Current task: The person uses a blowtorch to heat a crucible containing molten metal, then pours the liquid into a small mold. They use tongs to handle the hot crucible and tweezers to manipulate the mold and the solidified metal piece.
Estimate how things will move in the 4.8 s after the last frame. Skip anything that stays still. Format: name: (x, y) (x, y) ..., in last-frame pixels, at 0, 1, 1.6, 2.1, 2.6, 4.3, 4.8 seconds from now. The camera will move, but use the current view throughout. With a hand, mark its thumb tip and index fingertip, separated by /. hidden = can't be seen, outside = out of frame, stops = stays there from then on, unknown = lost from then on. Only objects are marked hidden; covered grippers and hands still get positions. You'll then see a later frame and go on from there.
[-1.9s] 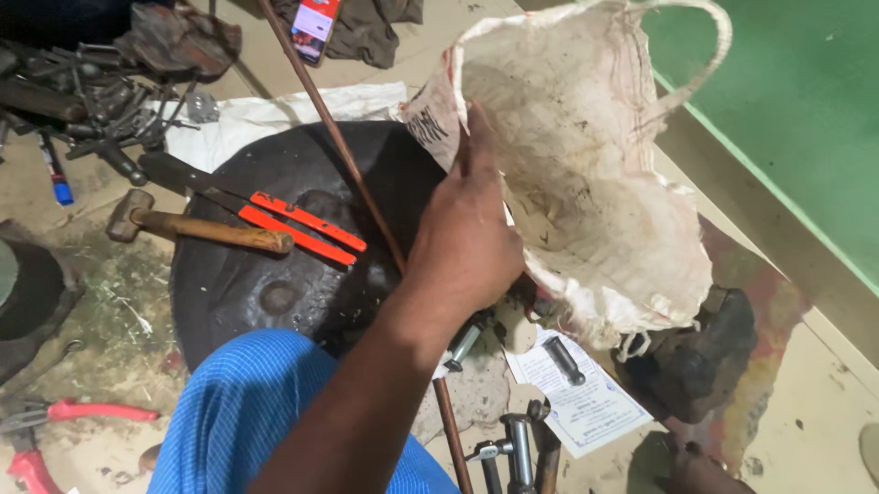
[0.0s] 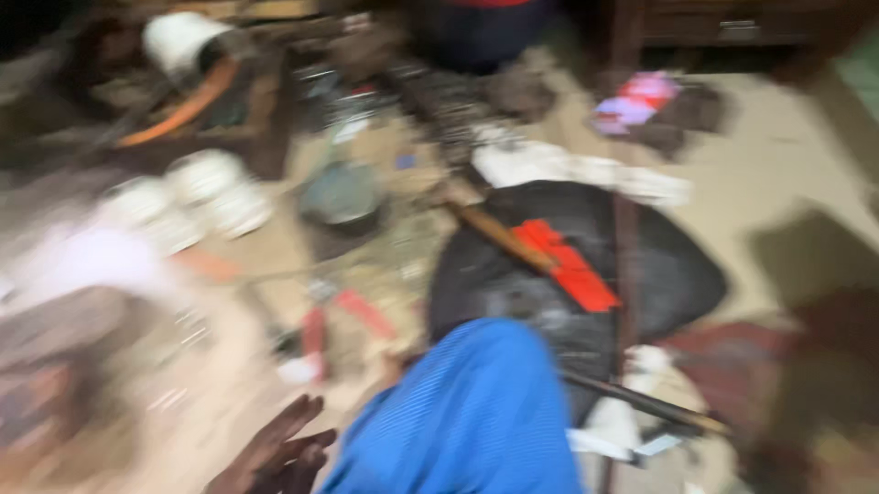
left hand: (308, 447)/(302, 405) outside outside outside outside outside outside
right hand: (772, 320)/(853, 282) (350, 375)/(347, 346) (319, 417)/(310, 403) outside (267, 430)/(268, 414) unknown

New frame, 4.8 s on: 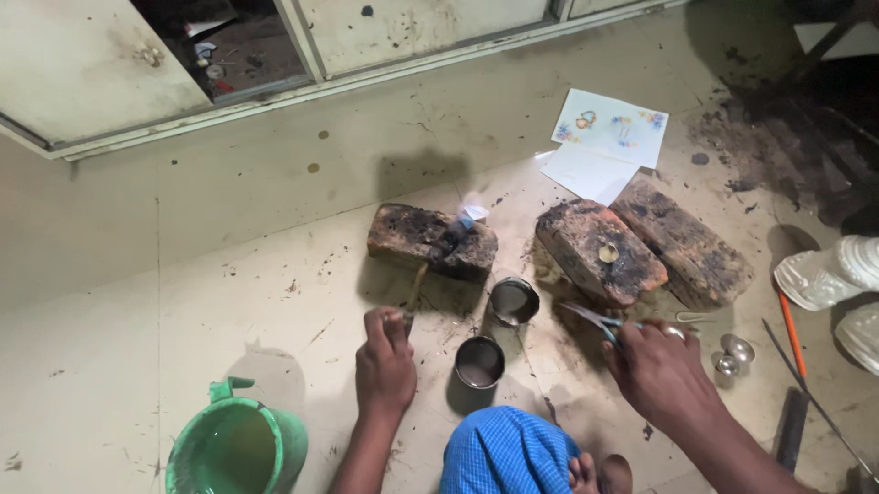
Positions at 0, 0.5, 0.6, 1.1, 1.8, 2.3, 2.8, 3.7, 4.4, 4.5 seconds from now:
gas blowtorch: (409, 312) (386, 389) (383, 395) (435, 417) (444, 413) (444, 411) (439, 411) (426, 398) stops
teal-handled pliers: (602, 322) (556, 301) (552, 305) (638, 303) (679, 326) (684, 335) (705, 358) (695, 351) (668, 316) (670, 313)
metal cup with whitish crust: (514, 302) (515, 304) (514, 308) (565, 290) (600, 305) (602, 308) (608, 312) (600, 304) (580, 285) (583, 285)
left hand: (396, 316)/(393, 316) (375, 408)/(362, 367) (366, 420)/(359, 378) (415, 426)/(417, 421) (424, 417)/(425, 419) (422, 422)/(423, 410) (415, 423)/(420, 414) (400, 409)/(403, 399) (391, 414)/(403, 406) (391, 414)/(403, 406)
right hand: (612, 351)/(629, 347) (566, 313)/(570, 305) (558, 314)/(566, 314) (651, 350)/(676, 338) (681, 391)/(718, 375) (684, 390)/(708, 379) (703, 394)/(725, 403) (690, 383)/(712, 399) (662, 362)/(690, 368) (667, 364)/(691, 365)

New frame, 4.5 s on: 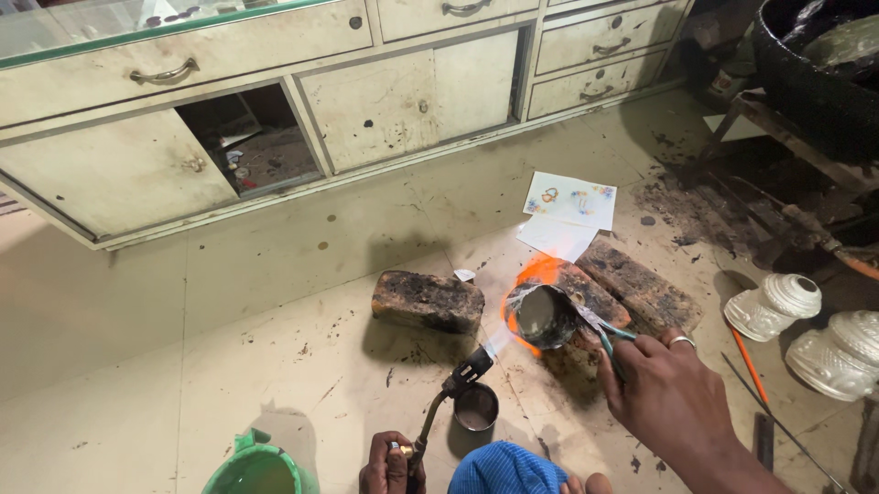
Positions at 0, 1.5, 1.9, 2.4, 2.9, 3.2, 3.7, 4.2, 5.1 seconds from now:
gas blowtorch: (422, 440) (422, 446) (424, 446) (421, 447) (425, 444) (431, 446) (436, 448) stops
teal-handled pliers: (597, 322) (610, 342) (612, 342) (617, 321) (632, 329) (625, 349) (632, 336) (626, 364) (627, 358)
metal cup with whitish crust: (541, 316) (546, 319) (545, 315) (559, 311) (572, 312) (563, 340) (576, 329) (561, 354) (570, 352)
left hand: (396, 451)/(406, 448) (396, 454)/(405, 449) (398, 454)/(406, 450) (398, 451)/(405, 447) (402, 449)/(412, 448) (409, 445)/(414, 445) (416, 449)/(420, 452) (415, 447)/(422, 453) (422, 451)/(427, 453)
right hand: (601, 360)/(620, 360) (611, 359)/(628, 374) (611, 360)/(627, 372) (618, 361)/(642, 363) (627, 363)/(645, 369) (635, 368)/(664, 392) (634, 377)/(655, 374) (632, 386)/(653, 394) (630, 386)/(652, 395)

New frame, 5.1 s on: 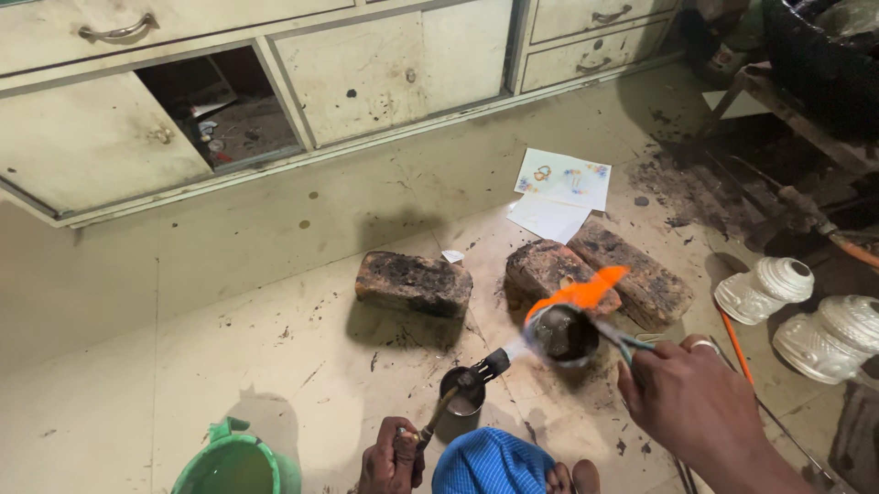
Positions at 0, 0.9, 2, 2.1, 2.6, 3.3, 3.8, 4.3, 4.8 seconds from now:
gas blowtorch: (427, 432) (426, 429) (417, 386) (408, 368) (406, 321) (405, 331) stops
teal-handled pliers: (622, 342) (627, 320) (606, 320) (599, 331) (584, 356) (596, 374) (591, 354) (608, 345) (625, 351)
metal cup with whitish crust: (563, 335) (573, 311) (548, 312) (545, 323) (545, 352) (550, 357) (544, 326) (557, 304) (570, 304)
dark metal cup: (461, 391) (461, 391) (461, 391) (461, 391) (461, 391) (461, 391) (473, 373) (539, 356) (551, 346)
left hand: (409, 431)/(414, 432) (408, 426)/(414, 433) (404, 393)/(407, 393) (399, 372)/(401, 367) (400, 319)/(398, 324) (464, 424)/(437, 350) (488, 399)/(453, 344) (569, 387)/(513, 329) (587, 378)/(524, 316)
right hand: (624, 370)/(646, 379) (620, 361)/(649, 373) (602, 352)/(627, 364) (597, 356)/(622, 370) (584, 374)/(606, 383) (588, 397)/(615, 380) (580, 392)/(602, 359) (589, 392)/(622, 348) (602, 390)/(640, 352)

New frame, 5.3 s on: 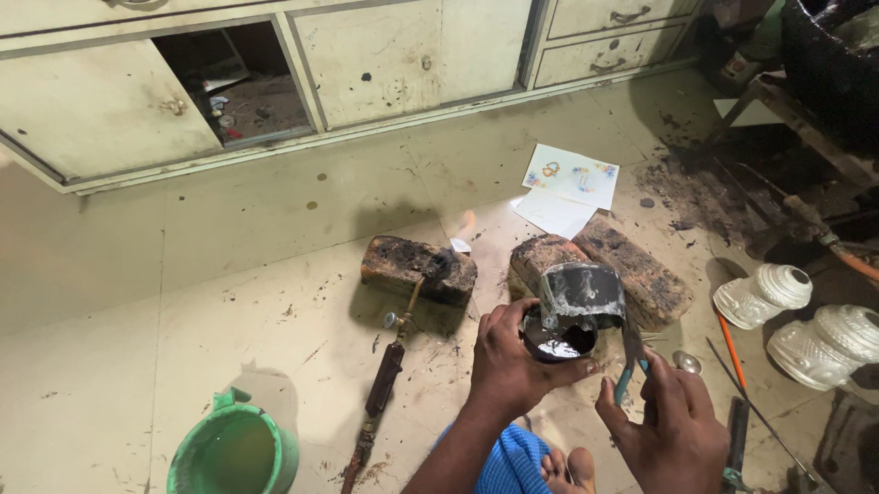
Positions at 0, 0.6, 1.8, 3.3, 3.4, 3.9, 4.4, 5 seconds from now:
gas blowtorch: (405, 320) (405, 320) (405, 320) (400, 337) (406, 356) (427, 396) (438, 396) (442, 396)
teal-handled pliers: (633, 349) (623, 334) (510, 311) (557, 326) (583, 308) (591, 311) (622, 321) (638, 324)
metal cup with whitish crust: (581, 298) (574, 287) (485, 313) stops
dark metal cup: (558, 335) (541, 341) (451, 372) (517, 320) (540, 291) (539, 290) (570, 299) (585, 298)
left hand: (596, 372)/(534, 308) (574, 379)/(522, 311) (456, 397)/(428, 345) (387, 336)/(385, 338) (391, 356)/(392, 357) (407, 386)/(415, 399) (414, 387)/(429, 397) (411, 390)/(431, 398)
right hand: (607, 384)/(648, 352) (601, 383)/(635, 342) (515, 323)/(524, 335) (564, 344)/(574, 357) (596, 316)/(606, 338) (594, 320)/(613, 340) (628, 343)/(650, 367) (643, 345)/(666, 374)

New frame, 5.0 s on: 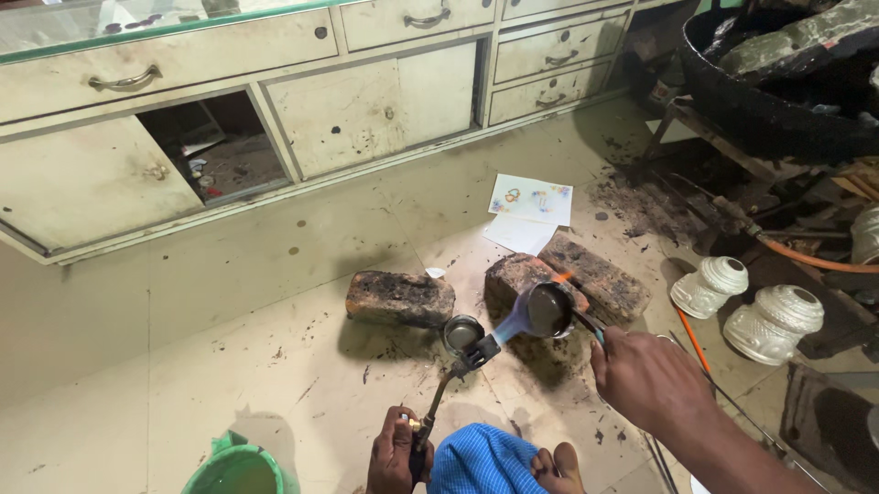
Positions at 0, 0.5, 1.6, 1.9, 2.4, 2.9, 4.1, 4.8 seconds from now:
teal-handled pliers: (592, 327) (597, 325) (607, 317) (608, 317) (608, 319) (610, 318) (611, 314) (619, 325)
dark metal cup: (547, 310) (550, 306) (561, 303) (562, 303) (561, 304) (562, 301) (558, 300) (569, 320)
left hand: (398, 417)/(419, 424) (399, 417)/(421, 427) (401, 418)/(423, 427) (400, 418)/(424, 426) (403, 418)/(424, 425) (408, 420)/(424, 410) (410, 420)/(425, 403) (416, 423)/(426, 403)
right hand: (598, 345)/(621, 368) (603, 342)/(622, 372) (608, 338)/(629, 371) (609, 338)/(629, 363) (609, 341)/(630, 369) (610, 339)/(634, 367) (608, 342)/(631, 353) (624, 342)/(647, 371)

